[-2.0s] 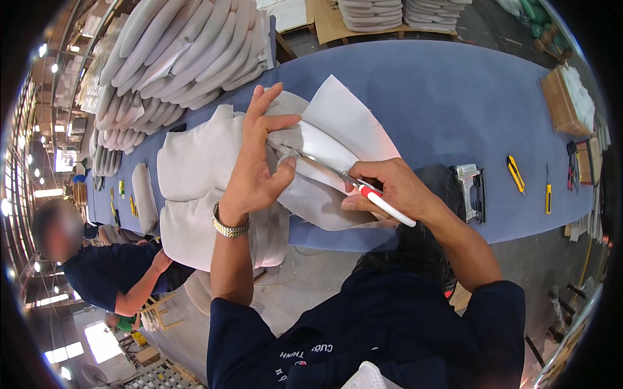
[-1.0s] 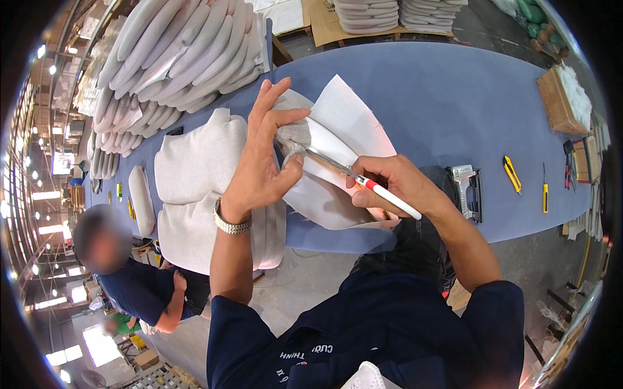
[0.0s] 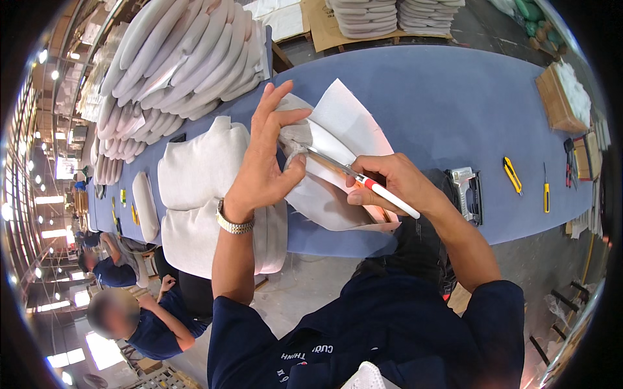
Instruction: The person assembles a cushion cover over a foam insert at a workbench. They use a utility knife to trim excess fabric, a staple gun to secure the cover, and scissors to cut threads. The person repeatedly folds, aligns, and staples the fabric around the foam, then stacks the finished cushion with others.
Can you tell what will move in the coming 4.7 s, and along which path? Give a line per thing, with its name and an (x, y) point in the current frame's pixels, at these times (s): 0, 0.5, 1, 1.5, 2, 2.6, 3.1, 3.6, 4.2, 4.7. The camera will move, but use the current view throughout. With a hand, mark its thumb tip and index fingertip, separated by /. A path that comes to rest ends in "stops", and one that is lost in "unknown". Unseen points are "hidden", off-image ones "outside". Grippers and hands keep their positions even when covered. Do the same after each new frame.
grey fabric-covered foam cushion: (335, 162) (346, 158) (337, 154) (359, 144) (368, 149) (353, 183) (313, 219) (325, 239) (332, 240) (379, 234)
red and white scissors: (360, 179) (372, 172) (455, 163) (474, 151) stops
left hand: (292, 161)/(307, 112) (304, 149)/(321, 102) (295, 134)/(296, 85) (325, 112)/(320, 59) (377, 110)/(358, 41) (340, 124)/(329, 76) (300, 193)/(291, 154) (302, 297)/(278, 274) (263, 311)/(274, 289) (320, 265)/(307, 249)
right hand: (347, 201)/(354, 186) (355, 190)/(363, 181) (452, 173)/(459, 163) (390, 114)/(386, 95) (380, 98)/(379, 89) (370, 276)/(369, 275) (376, 269)/(377, 261) (409, 215)/(396, 215) (405, 186)/(393, 187) (429, 205)/(428, 202)

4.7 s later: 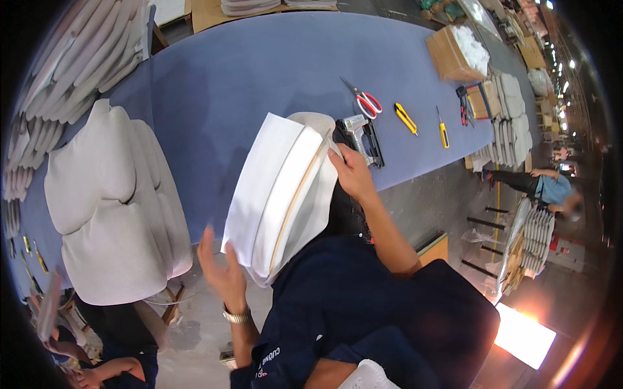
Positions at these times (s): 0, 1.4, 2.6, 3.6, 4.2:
grey fabric-covered foam cushion: (282, 194) (290, 190) (301, 158) (296, 158) (300, 151)
left hand: (231, 244)/(211, 230) (314, 160)/(313, 119) (313, 98)/(305, 70) (313, 103)/(310, 73) (316, 107)/(313, 81)
right hand: (330, 152)/(327, 151) (327, 131)/(323, 133) (316, 73)/(323, 87) (318, 80)/(324, 88) (327, 82)/(325, 91)

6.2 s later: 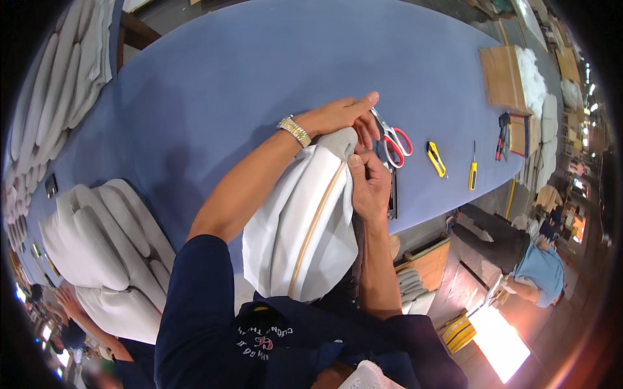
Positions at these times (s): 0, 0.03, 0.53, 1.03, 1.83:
grey fabric-covered foam cushion: (307, 219) (306, 219) (308, 219) (312, 218) (323, 212)
silver and black staple gun: (391, 190) (391, 190) (391, 190) (391, 190) (374, 180)
left hand: (380, 95)/(372, 141) (378, 95)/(371, 141) (358, 118)/(370, 110) (343, 130)/(353, 111) (343, 163)/(355, 114)
right hand: (352, 156)/(349, 166) (351, 155)/(348, 166) (345, 151)/(343, 160) (343, 149)/(339, 159) (369, 199)/(384, 188)

